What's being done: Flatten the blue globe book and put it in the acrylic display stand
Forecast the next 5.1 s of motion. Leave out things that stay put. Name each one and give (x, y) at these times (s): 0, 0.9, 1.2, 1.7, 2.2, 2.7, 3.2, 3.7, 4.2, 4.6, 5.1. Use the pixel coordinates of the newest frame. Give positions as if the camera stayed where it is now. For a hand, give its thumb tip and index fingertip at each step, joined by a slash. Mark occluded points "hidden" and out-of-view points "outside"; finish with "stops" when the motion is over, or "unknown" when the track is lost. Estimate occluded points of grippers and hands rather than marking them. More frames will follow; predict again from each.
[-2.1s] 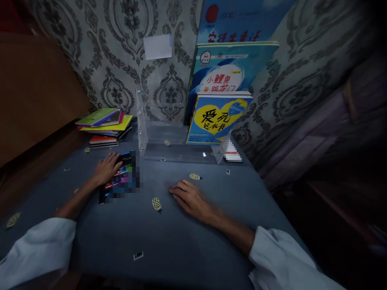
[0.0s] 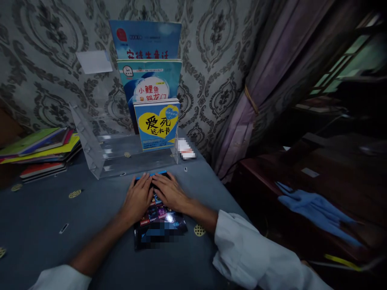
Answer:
left hand: (150, 188)/(153, 177) (150, 188)/(153, 179) (150, 188)/(154, 179) (150, 188)/(153, 179) (151, 188)/(153, 179) (153, 189)/(157, 179) (155, 190)/(161, 179) (158, 187)/(166, 178) (147, 192)/(146, 180) (154, 190)/(151, 176) (168, 188)/(168, 173)
right hand: (155, 190)/(148, 182) (157, 187)/(155, 177) (159, 187)/(156, 177) (158, 187)/(158, 176) (160, 184)/(157, 175) (162, 181)/(157, 174) (164, 178)/(159, 170) (164, 176)/(161, 165) (163, 177)/(160, 168) (166, 170)/(163, 164) (169, 167)/(164, 162)

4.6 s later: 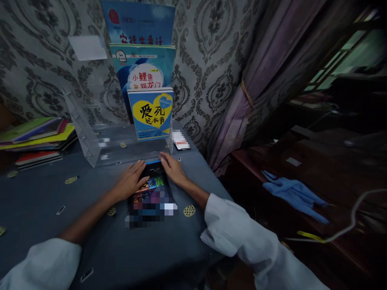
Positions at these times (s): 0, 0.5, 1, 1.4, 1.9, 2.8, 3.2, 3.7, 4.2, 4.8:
left hand: (148, 177)/(147, 165) (162, 176)/(162, 162) (160, 174)/(163, 165) (161, 176)/(166, 168) (162, 181)/(168, 174) (170, 226)/(182, 212) (159, 205)/(167, 192) (129, 170)/(136, 165) (130, 171)/(137, 164) (132, 174)/(137, 166)
right hand: (161, 159)/(158, 153) (163, 156)/(159, 151) (164, 155)/(160, 151) (162, 155)/(158, 152) (163, 156)/(157, 154) (162, 156)/(157, 155) (162, 156)/(156, 156) (150, 172)/(147, 168) (127, 219)/(119, 204) (139, 256)/(128, 220)

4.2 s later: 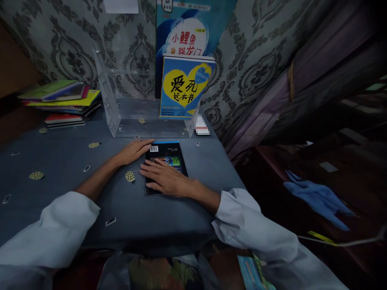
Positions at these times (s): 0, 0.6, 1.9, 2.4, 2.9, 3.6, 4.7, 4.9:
blue globe book with black back cover: (165, 167) (167, 167) (165, 165) (163, 166) (164, 165) (161, 212) (166, 161) (165, 161)
left hand: (151, 145)/(156, 141) (152, 148)/(156, 143) (153, 150)/(156, 145) (155, 154)/(156, 144) (176, 204)/(183, 176) (163, 243)/(184, 233) (152, 148)/(154, 143) (152, 150)/(152, 143)
right hand: (145, 187)/(138, 173) (156, 217)/(147, 188) (164, 150)/(165, 140) (171, 151)/(170, 142) (172, 152)/(168, 143) (186, 195)/(172, 183) (184, 171)/(180, 167) (183, 170)/(178, 165)

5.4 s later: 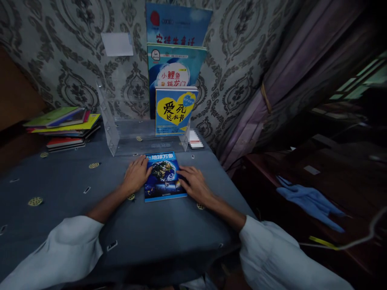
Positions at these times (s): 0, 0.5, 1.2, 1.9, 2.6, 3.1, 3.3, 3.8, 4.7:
left hand: (150, 167)/(150, 160) (148, 166)/(149, 159) (149, 166)/(149, 158) (157, 166)/(158, 157) (175, 173)/(179, 163) (181, 197)/(192, 190) (182, 203)/(194, 197) (174, 179)/(180, 172) (155, 156)/(159, 153)
right hand: (179, 179)/(174, 172) (152, 167)/(145, 159) (173, 158)/(168, 153) (174, 156)/(168, 151) (175, 153)/(169, 149) (174, 153)/(169, 150) (173, 153)/(169, 150) (174, 153)/(169, 150) (144, 206)/(134, 196)

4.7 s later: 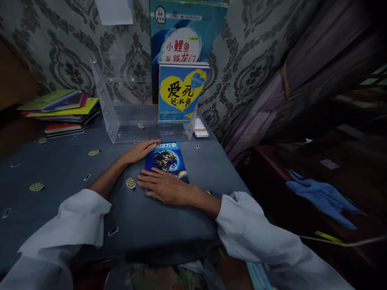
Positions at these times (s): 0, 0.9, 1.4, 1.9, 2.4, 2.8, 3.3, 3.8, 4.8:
blue globe book with black back cover: (165, 164) (164, 165) (158, 167) (147, 170) (147, 169) (147, 169) (147, 169) (146, 170) (152, 163)
left hand: (157, 144)/(162, 142) (158, 149)/(161, 143) (161, 152)/(164, 148) (173, 172)/(170, 155) (172, 167)/(169, 161) (172, 165)/(169, 162) (174, 167)/(169, 162) (171, 164)/(168, 161) (168, 189)/(169, 163)
right hand: (145, 195)/(135, 185) (174, 192)/(168, 171) (164, 196)/(165, 174) (145, 210)/(140, 195) (186, 148)/(178, 148) (187, 149)/(179, 147) (179, 158)/(173, 153) (177, 164)/(170, 152) (167, 151)/(162, 145)

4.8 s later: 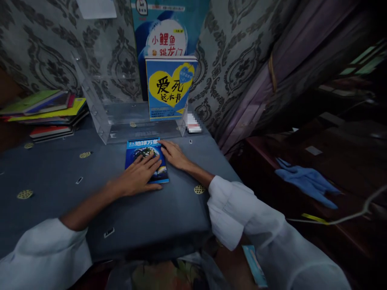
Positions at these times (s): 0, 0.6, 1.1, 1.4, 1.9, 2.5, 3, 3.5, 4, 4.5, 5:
blue globe book with black back cover: (146, 161) (145, 161) (144, 162) (144, 161) (143, 162) (144, 159) (152, 144) (159, 164) (159, 167) (159, 168) (156, 169)
left hand: (163, 185)/(163, 161) (161, 183)/(162, 169) (159, 179)/(162, 169) (158, 180)/(161, 169) (133, 156)/(133, 146) (128, 150)/(124, 134) (126, 146)/(129, 143) (144, 170)/(141, 155) (151, 155)/(151, 147) stops
right hand: (160, 148)/(156, 142) (173, 178)/(163, 170) (176, 182)/(164, 171) (168, 187)/(159, 183) (153, 188)/(151, 172) (160, 182)/(150, 164) (178, 151)/(169, 144) (170, 139)/(167, 139) (168, 145)/(165, 135) (160, 152)/(157, 141) (159, 166)/(162, 152)

